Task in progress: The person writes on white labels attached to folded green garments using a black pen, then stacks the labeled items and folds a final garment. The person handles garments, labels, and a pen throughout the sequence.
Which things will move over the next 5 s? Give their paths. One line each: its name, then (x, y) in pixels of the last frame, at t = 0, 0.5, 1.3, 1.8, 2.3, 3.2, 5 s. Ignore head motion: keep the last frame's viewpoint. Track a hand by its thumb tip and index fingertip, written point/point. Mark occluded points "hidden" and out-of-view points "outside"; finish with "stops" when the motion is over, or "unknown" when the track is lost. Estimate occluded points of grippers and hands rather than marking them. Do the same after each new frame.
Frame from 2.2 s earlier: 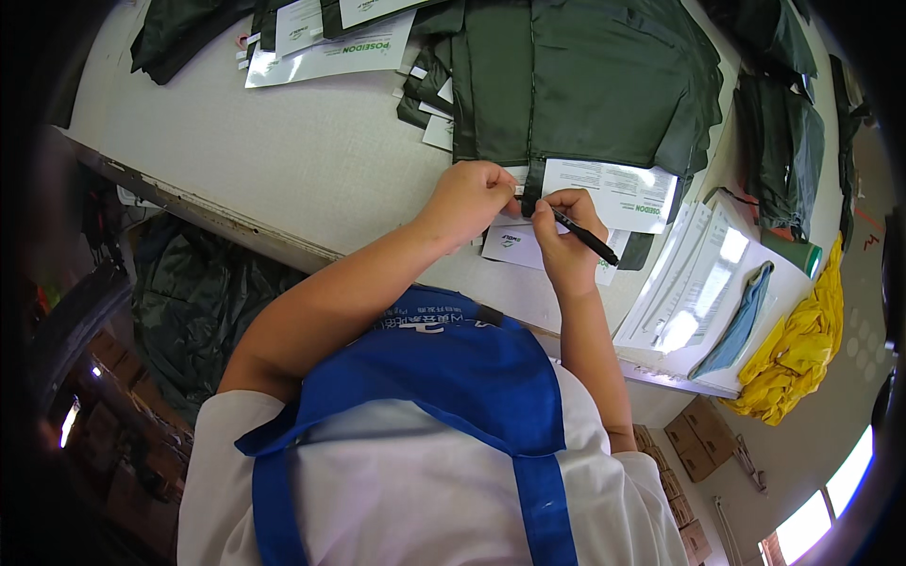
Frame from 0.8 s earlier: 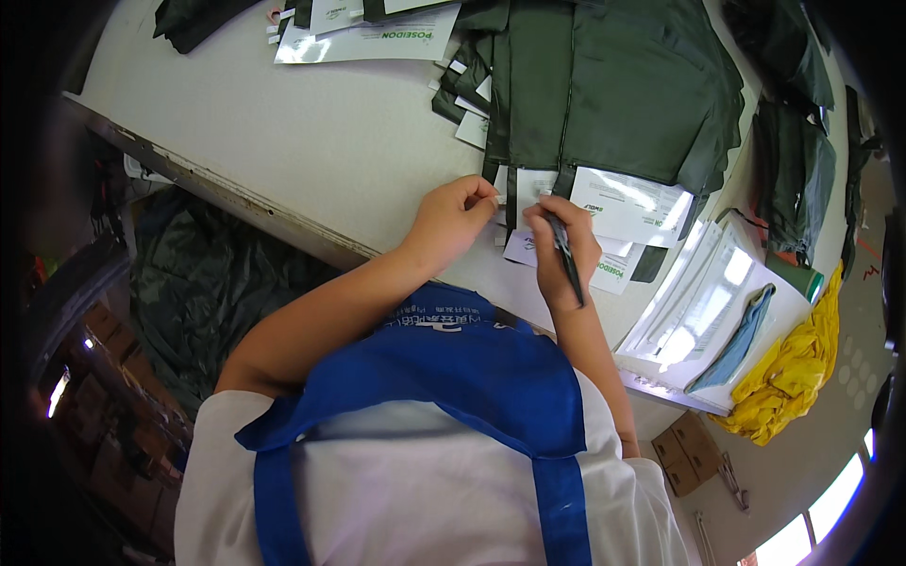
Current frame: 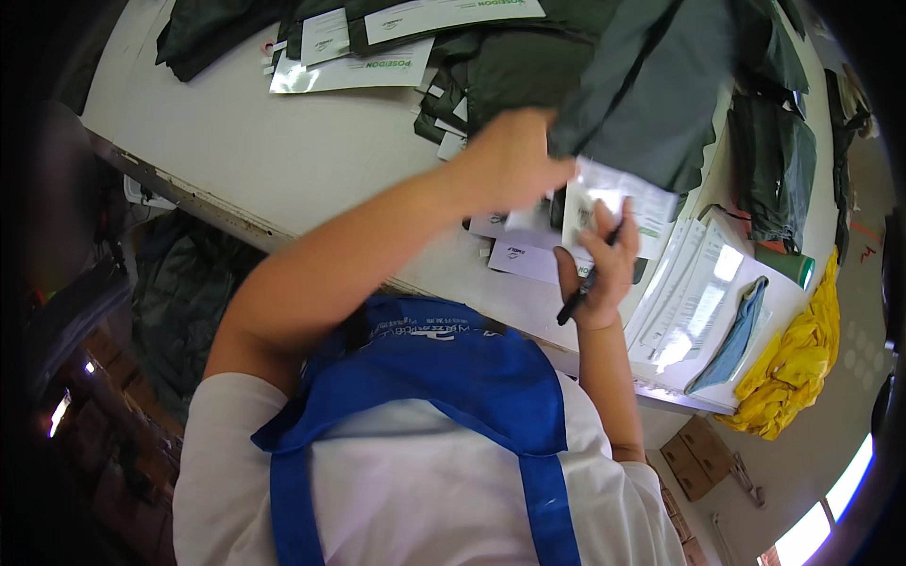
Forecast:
black pen: (592, 273) (555, 255) (526, 257) (533, 255) (682, 253) (577, 244) (672, 230)
green garment with white label: (648, 92) (463, 20) (463, 20) hidden hidden hidden hidden
green garment with white label: (517, 74) (517, 74) (551, 116) (552, 119) (601, 88) hidden hidden
green garment with white label: hidden hidden hidden hidden hidden (573, 109) (596, 68)
left hand: (568, 162)/(556, 146) (373, 109)/(359, 86) (462, 224)/(464, 226) (461, 220)/(466, 222) (534, 116)/(538, 90) (510, 209)/(507, 208) (503, 166)/(499, 150)
right hand: (562, 243)/(579, 232) (526, 225)/(528, 208) (485, 236)/(497, 232) (491, 230)/(503, 226) (687, 219)/(693, 199) (534, 217)/(547, 214) (654, 221)/(679, 213)

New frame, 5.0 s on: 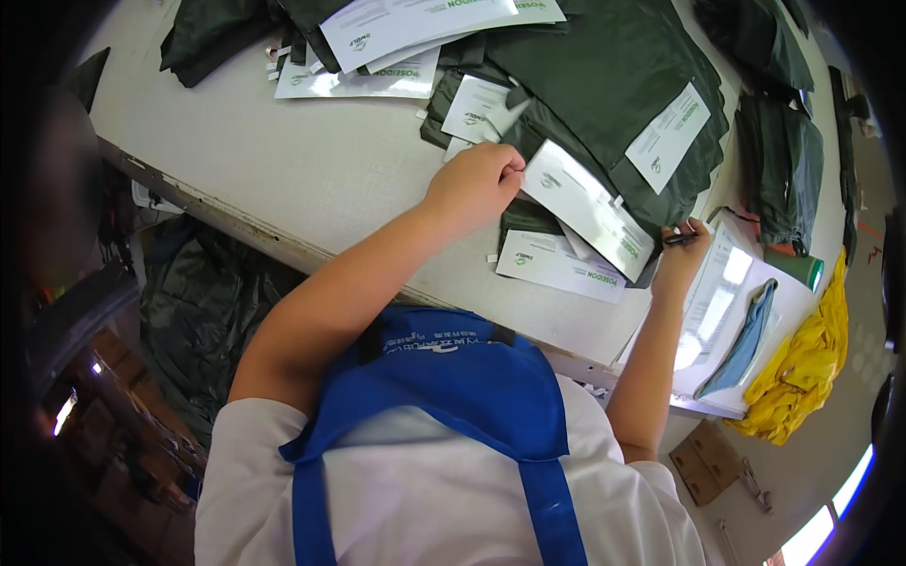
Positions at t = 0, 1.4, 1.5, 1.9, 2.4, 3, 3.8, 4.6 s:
black pen: (681, 236) (582, 219) (590, 224) (590, 164) (637, 166) (591, 149) (594, 156) (691, 175)
green garment with white label: (602, 78) (602, 78) (602, 78) (602, 78) (602, 78) (602, 78) (602, 78) (619, 83)
green garment with white label: (595, 170) (600, 187) (607, 186) (590, 174) (632, 196) stops
left hand: (512, 171)/(508, 155) (515, 182)/(497, 163) (515, 182)/(496, 164) (539, 215)/(542, 196) (530, 120)/(525, 109) (526, 114)/(519, 100) (528, 119)/(517, 104) (523, 143)/(531, 134)
right hand: (663, 227)/(688, 219) (543, 199)/(553, 197) (551, 199)/(559, 196) (574, 159)/(583, 135) (614, 127)/(615, 109) (558, 128)/(565, 129) (557, 131)/(564, 132) (676, 158)/(712, 169)

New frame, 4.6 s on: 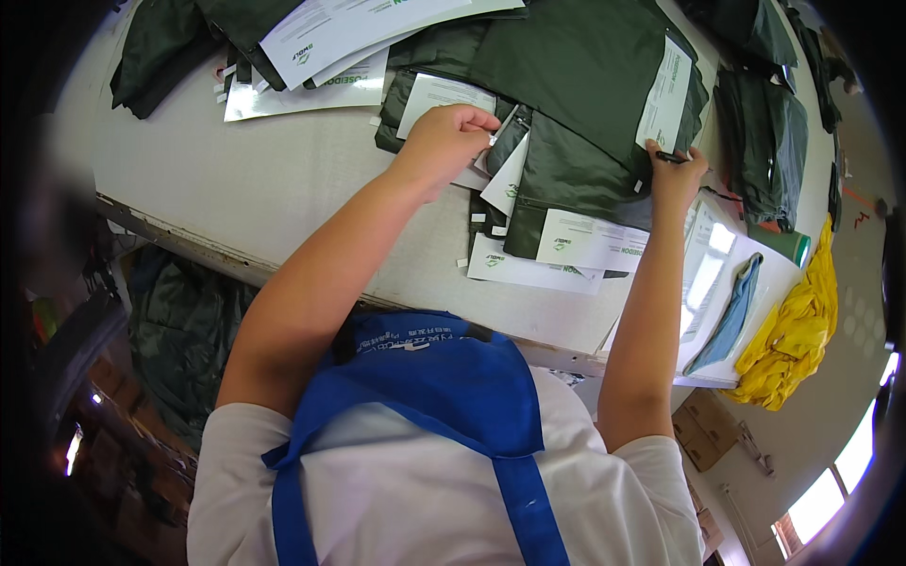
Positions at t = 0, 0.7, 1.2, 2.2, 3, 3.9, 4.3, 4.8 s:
black pen: (670, 157) (600, 293) (601, 257) (582, 248) (597, 190) (582, 230) (548, 258) (515, 250)
green garment with white label: (587, 68) (647, 152) (638, 138) (630, 125) outside outside outside hidden
green garment with white label: (573, 181) (573, 181) (558, 132) (562, 156) outside hidden hidden hidden
green garment with white label: hidden hidden hidden hidden (615, 75) (596, 92) (559, 109) (554, 116)
left hand: (486, 140)/(494, 128) (492, 207)/(494, 197) (536, 221)/(530, 197) (533, 153)/(521, 162) outside (504, 190)/(491, 196) (464, 229)/(465, 225) (436, 226)/(427, 213)
right hand: (653, 140)/(692, 149) (579, 268)/(597, 274) (591, 231)/(595, 210) (569, 239)/(576, 205) (550, 190)/(601, 134) (576, 217)/(563, 200) (537, 252)/(527, 225) (467, 225)/(470, 215)

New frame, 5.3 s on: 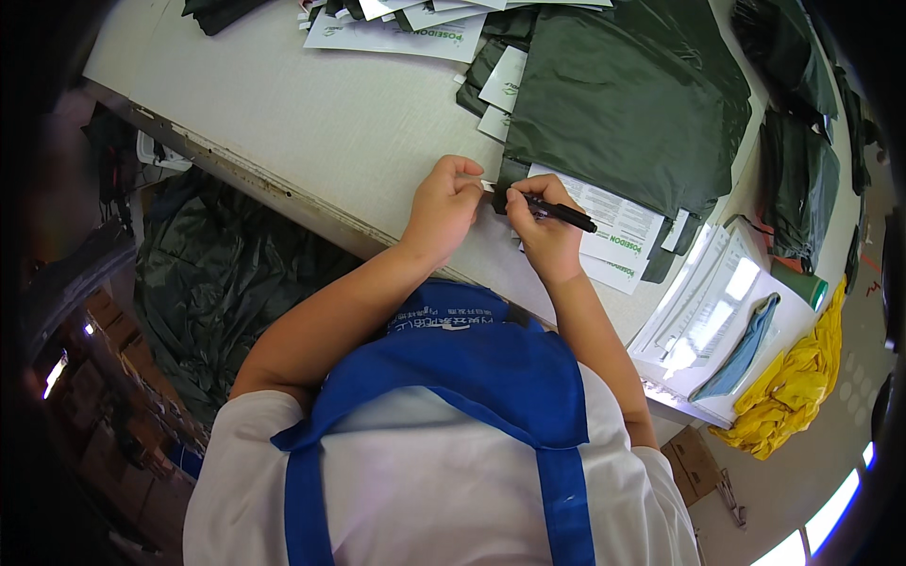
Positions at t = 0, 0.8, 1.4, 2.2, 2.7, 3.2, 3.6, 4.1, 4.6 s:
black pen: (552, 211) (652, 216) (588, 232) (559, 265) (568, 268) (637, 200) (604, 229) (751, 339) (668, 153)
green garment with white label: (623, 106) (668, 108) (669, 114) (669, 114) (669, 114) (669, 114) (667, 108) (731, 47) outside
green garment with white label: hidden (587, 123) (587, 123) (587, 123) (587, 123) (587, 115) (588, 121) (649, 70) hidden
green garment with white label: hidden (543, 51) (543, 51) (543, 51) (543, 51) (543, 51) (543, 51) (583, 56) (615, 61)
left hand: (479, 185)/(477, 172) (519, 196)/(519, 180) (531, 191)/(527, 194) (484, 258)/(506, 238) (483, 253)/(510, 239) (555, 170)/(554, 148) (609, 173)/(594, 165) (652, 11)/outside outside
right hand: (508, 197)/(516, 193) (632, 182)/(634, 163) (556, 213)/(566, 210) (534, 245)/(542, 246) (541, 246)/(550, 245) (594, 201)/(644, 161) (548, 261)/(615, 180) (730, 318)/(795, 321) (648, 134)/(686, 148)

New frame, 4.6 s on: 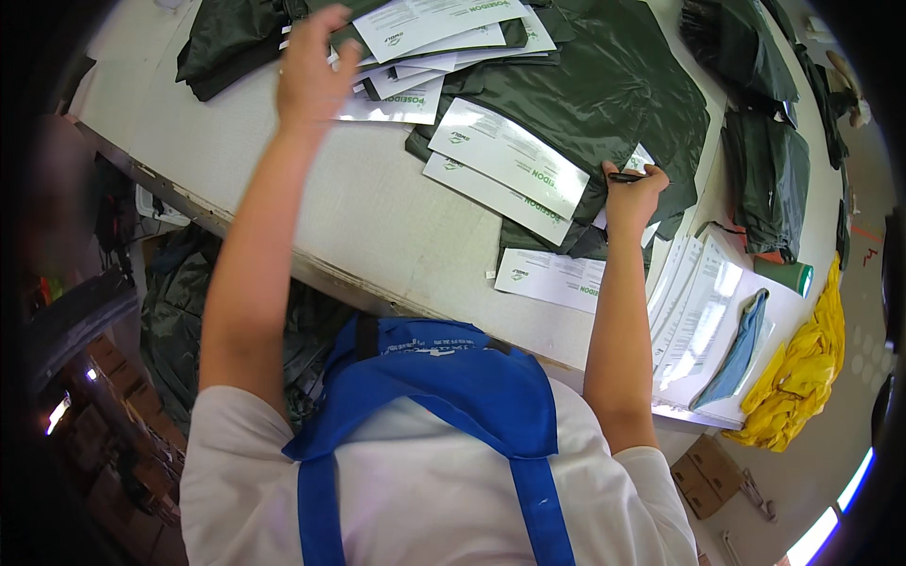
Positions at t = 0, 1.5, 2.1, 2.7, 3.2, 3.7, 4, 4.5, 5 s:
black pen: (627, 177) (557, 231) (549, 247) (576, 254) (611, 226) (526, 157) (528, 160) (600, 231) (650, 243)
green garment with white label: (566, 99) (605, 167) (607, 169) (612, 164) (643, 169) (643, 169) (643, 169) (644, 173) (655, 169)
green garment with white label: (503, 195) (503, 195) (505, 236) (513, 234) (578, 231) (580, 224) (581, 220) (583, 214) (588, 233)
left hand: (358, 43)/(341, 9) (496, 200)/(494, 203) (487, 221)/(484, 220) (494, 217)/(494, 210) (489, 146)/(478, 124) (466, 140)/(466, 147) (466, 140)/(464, 146) (522, 174)/(521, 166) (613, 200)/(598, 195)
right hand: (606, 162)/(645, 168) (523, 214)/(532, 213) (513, 231)/(520, 229) (561, 225)/(564, 212) (593, 207)/(604, 185) (495, 146)/(500, 146) (501, 147)/(505, 145) (572, 235)/(607, 205) (647, 245)/(663, 241)

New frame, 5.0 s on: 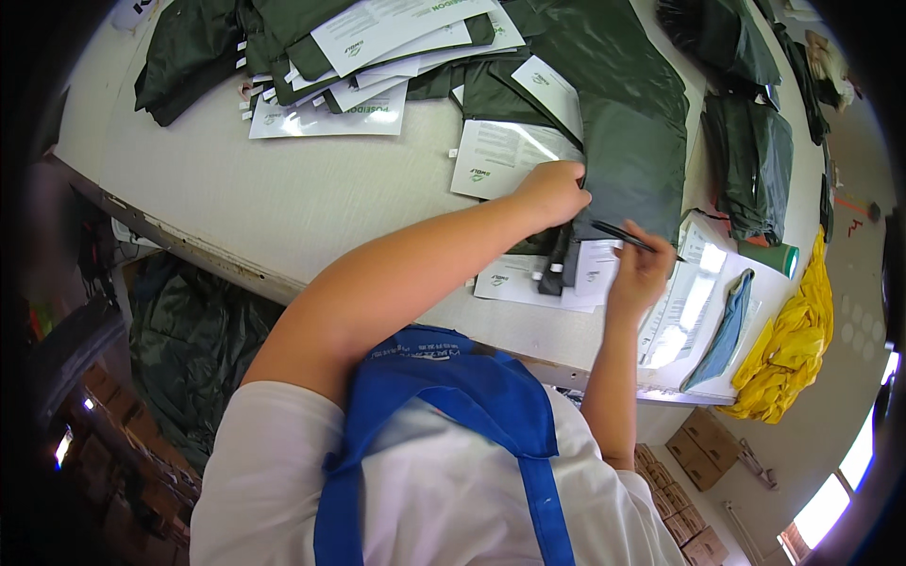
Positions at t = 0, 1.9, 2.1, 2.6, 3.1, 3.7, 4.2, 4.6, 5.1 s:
black pen: (631, 239) (522, 246) (503, 238) (511, 238) (536, 173) (661, 223) (657, 232) (703, 267) (574, 173)
green garment with white label: (634, 163) (324, 59) (324, 59) (324, 59) (324, 59) (324, 59) (324, 59) (324, 59) hidden
green garment with white label: hidden (562, 172) (558, 164) (552, 161) (591, 155) (598, 164) (571, 175) (561, 116) (318, 8)
green garment with white label: (512, 125) (512, 125) (512, 125) (512, 125) (494, 108) (506, 110) (498, 269) (487, 268) (385, 38)
left hand: (591, 197)/(576, 192) (452, 232)/(459, 236) (444, 230)/(453, 234) (439, 226)/(454, 229) (459, 156)/(452, 154) (495, 151)/(488, 137) (480, 245)/(486, 243) (456, 123)/(463, 113) (336, 82)/(320, 55)
right hand: (628, 241)/(644, 236) (494, 239)/(498, 227) (470, 232)/(476, 225) (475, 228)/(480, 221) (512, 163)/(515, 153) (639, 209)/(678, 209) (636, 226)/(654, 216) (690, 247)/(702, 244) (520, 215)/(553, 186)

